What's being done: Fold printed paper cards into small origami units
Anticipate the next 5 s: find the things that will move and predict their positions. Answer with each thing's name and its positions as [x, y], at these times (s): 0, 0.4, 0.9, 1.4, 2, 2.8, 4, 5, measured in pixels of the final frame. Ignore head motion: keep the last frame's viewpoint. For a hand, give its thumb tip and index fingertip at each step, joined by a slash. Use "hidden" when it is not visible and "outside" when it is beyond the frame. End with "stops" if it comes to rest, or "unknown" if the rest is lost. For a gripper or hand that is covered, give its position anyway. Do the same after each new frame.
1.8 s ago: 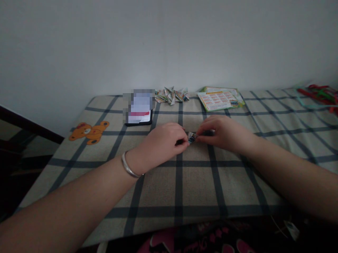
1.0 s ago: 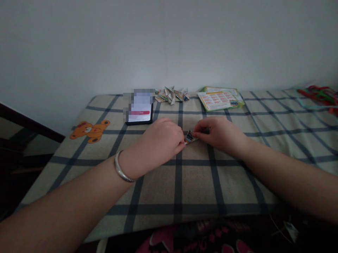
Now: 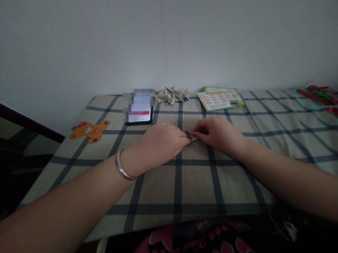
right hand: [195, 133]/[195, 134] [199, 137]/[194, 139] [198, 138]/[195, 141] [203, 138]/[195, 141] [207, 136]/[203, 141] [205, 140]/[201, 144] [209, 138]/[204, 141] [198, 139]/[194, 137]

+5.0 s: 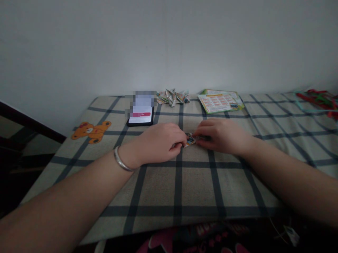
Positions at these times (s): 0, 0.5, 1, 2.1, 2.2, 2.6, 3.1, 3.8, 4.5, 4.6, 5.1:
small folded printed paper: [190, 140] [190, 136] [189, 134] [187, 133] [187, 133] [188, 137] stops
left hand: [180, 145]/[186, 147] [185, 137]/[188, 136] [186, 132]/[186, 130] [185, 137]/[188, 129] [186, 136]/[189, 130] [185, 136]/[188, 133] [183, 139]/[189, 136] [180, 141]/[185, 140] [179, 142]/[186, 144] [179, 142]/[186, 144] [179, 140]/[181, 142]
right hand: [199, 141]/[195, 139] [199, 138]/[197, 139] [194, 138]/[194, 139] [190, 134]/[191, 135] [191, 134]/[191, 135] [193, 133]/[191, 134] [194, 134]/[191, 134] [190, 138]/[192, 136] [191, 141]/[188, 141] [191, 141]/[188, 141] [187, 143]/[190, 135]

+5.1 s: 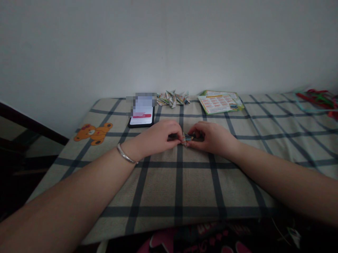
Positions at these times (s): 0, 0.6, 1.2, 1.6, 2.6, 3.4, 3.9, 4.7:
small folded printed paper: [187, 140] [187, 137] [188, 133] [190, 132] [189, 131] [187, 131] stops
left hand: [180, 141]/[182, 143] [184, 139]/[183, 132] [185, 131]/[183, 130] [187, 133]/[183, 129] [186, 133]/[183, 135] [185, 133]/[180, 137] [184, 132]/[181, 135] [185, 135]/[184, 136]
right hand: [187, 144]/[191, 136] [187, 145]/[191, 138] [189, 140]/[190, 140] [192, 138]/[192, 136] [190, 137]/[194, 138] [192, 132]/[194, 134] [191, 134]/[191, 134] [193, 138]/[190, 136]

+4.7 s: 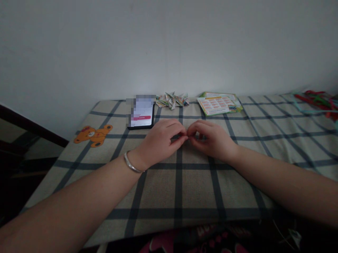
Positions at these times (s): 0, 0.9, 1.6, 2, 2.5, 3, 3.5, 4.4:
left hand: [185, 137]/[184, 138] [182, 137]/[184, 136] [180, 135]/[184, 134] [179, 134]/[184, 130] [176, 134]/[183, 129] [175, 134]/[181, 126] [180, 134]/[182, 129] [181, 137]/[185, 134]
right hand: [192, 140]/[189, 138] [194, 138]/[190, 139] [193, 138]/[195, 139] [196, 135]/[193, 130] [199, 134]/[194, 127] [199, 129]/[195, 127] [199, 135]/[190, 133] [192, 135]/[191, 135]

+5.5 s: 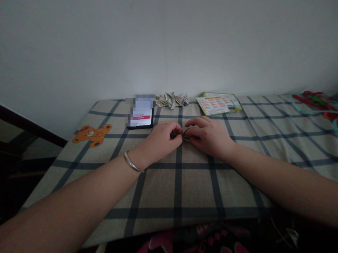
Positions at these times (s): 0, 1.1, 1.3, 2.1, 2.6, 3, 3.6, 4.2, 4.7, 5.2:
left hand: [179, 136]/[181, 136] [178, 138]/[179, 140] [179, 137]/[178, 140] [181, 137]/[178, 135] [182, 140]/[182, 136] [182, 139]/[180, 135] [183, 136]/[181, 130] [183, 135]/[185, 127] [184, 134]/[184, 130] [186, 134]/[185, 133]
right hand: [190, 136]/[186, 137] [195, 135]/[193, 133] [196, 133]/[194, 134] [192, 142]/[190, 136] [191, 142]/[191, 137] [191, 139]/[196, 136] [192, 135]/[195, 134] [193, 134]/[195, 134] [191, 133]/[195, 133] [190, 134]/[198, 135]

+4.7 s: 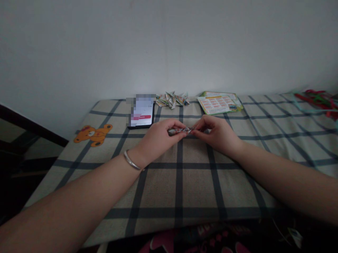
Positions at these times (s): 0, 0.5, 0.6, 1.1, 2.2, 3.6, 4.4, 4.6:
left hand: [185, 134]/[185, 129] [187, 134]/[186, 132] [187, 134]/[185, 135] [185, 135]/[184, 136] [185, 138]/[182, 140] [183, 138]/[183, 137] [183, 135]/[180, 137] [179, 131]/[175, 134]
right hand: [192, 132]/[196, 133] [191, 134]/[199, 135] [191, 134]/[199, 135] [190, 133]/[198, 134] [188, 138]/[200, 140] [190, 141]/[198, 141] [192, 136]/[194, 139] [193, 132]/[195, 135]

